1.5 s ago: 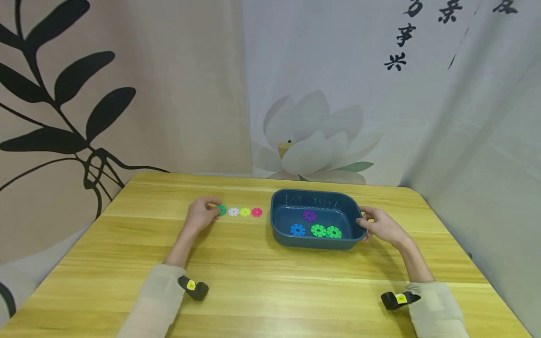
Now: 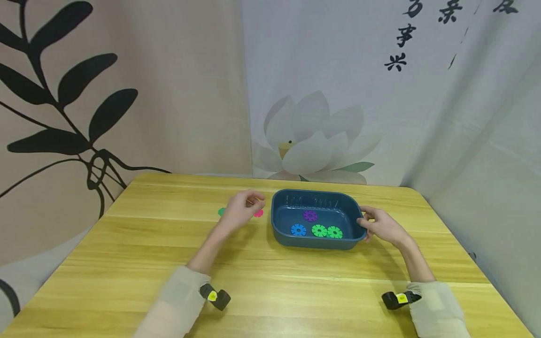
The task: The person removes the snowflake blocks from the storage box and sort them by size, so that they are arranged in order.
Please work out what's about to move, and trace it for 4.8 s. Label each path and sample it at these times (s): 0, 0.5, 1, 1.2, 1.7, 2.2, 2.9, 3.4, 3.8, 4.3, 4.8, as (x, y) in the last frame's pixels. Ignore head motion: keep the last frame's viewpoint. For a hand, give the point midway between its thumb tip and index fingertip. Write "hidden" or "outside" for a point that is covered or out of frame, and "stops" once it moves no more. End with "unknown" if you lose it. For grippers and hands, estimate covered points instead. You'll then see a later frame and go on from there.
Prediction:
blue snowflake block: (298, 230) (298, 230) (298, 230) (298, 230) (303, 224) (309, 218) (290, 199) (262, 195) (239, 195) (215, 200) (208, 209)
left hand: (260, 202) (291, 210) (304, 217) (304, 217) (299, 229) (308, 219) (287, 196) (258, 192) (234, 191) (210, 196) (203, 206)

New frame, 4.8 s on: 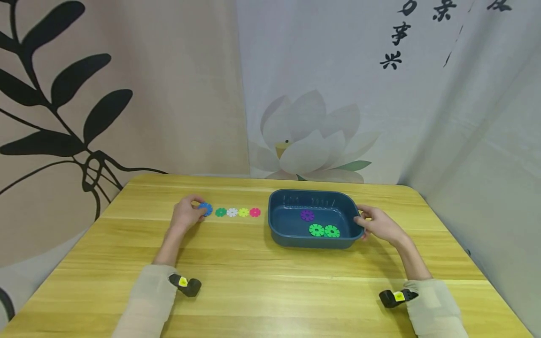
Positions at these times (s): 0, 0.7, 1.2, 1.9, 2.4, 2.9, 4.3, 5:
light green snowflake block: (316, 230) (316, 230) (316, 230) (316, 230) (316, 230) (316, 230) (317, 214) (293, 201)
left hand: (201, 206) (200, 207) (218, 198) (268, 205) (296, 215) (311, 221) (317, 210) (292, 197)

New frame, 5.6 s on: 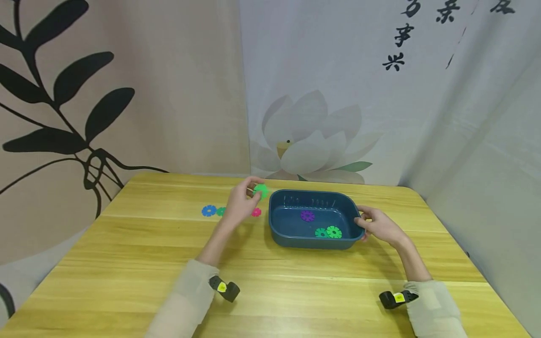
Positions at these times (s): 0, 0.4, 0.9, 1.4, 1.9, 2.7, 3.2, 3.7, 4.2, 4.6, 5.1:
light green snowflake block: (260, 192) (240, 192) (212, 195) (191, 204) (194, 208) stops
left hand: (257, 188) (237, 188) (207, 191) (188, 200) (189, 205) (201, 199) (234, 199) (264, 200) (290, 205) (302, 208) (306, 211)

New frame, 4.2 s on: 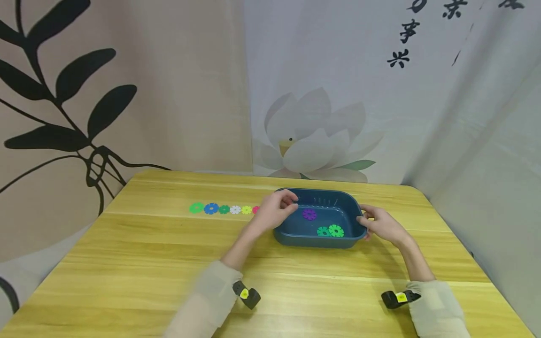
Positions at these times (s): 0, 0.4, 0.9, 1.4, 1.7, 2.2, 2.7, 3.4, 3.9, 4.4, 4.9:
purple snowflake block: (310, 214) (310, 214) (310, 214) (312, 220) (309, 223) (311, 212) (293, 193) (250, 186) (225, 186) (199, 192) (181, 205)
left hand: (292, 204) (304, 207) (308, 209) (307, 217) (305, 222) (309, 208) (291, 188) (248, 181) (222, 181) (196, 187) (179, 200)

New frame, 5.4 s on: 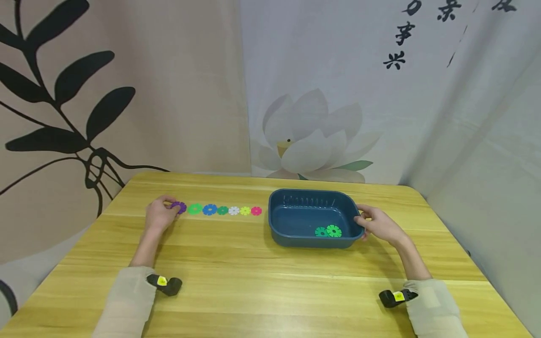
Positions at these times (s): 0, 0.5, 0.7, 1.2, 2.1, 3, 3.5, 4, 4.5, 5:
left hand: (173, 205) (173, 204) (176, 202) (207, 195) (268, 205) (308, 215) (320, 220) (327, 222) (326, 232) (326, 232)

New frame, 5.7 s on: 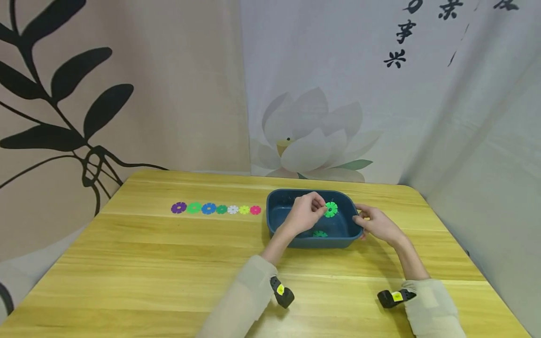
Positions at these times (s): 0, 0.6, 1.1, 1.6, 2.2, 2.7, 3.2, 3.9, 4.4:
light green snowflake block: (330, 209) (308, 197) (280, 188) (247, 182) (204, 182) (171, 194) (162, 205) (163, 208) hidden
left hand: (320, 208) (298, 196) (269, 188) (238, 183) (193, 181) (161, 193) (151, 204) (153, 204) (177, 193)

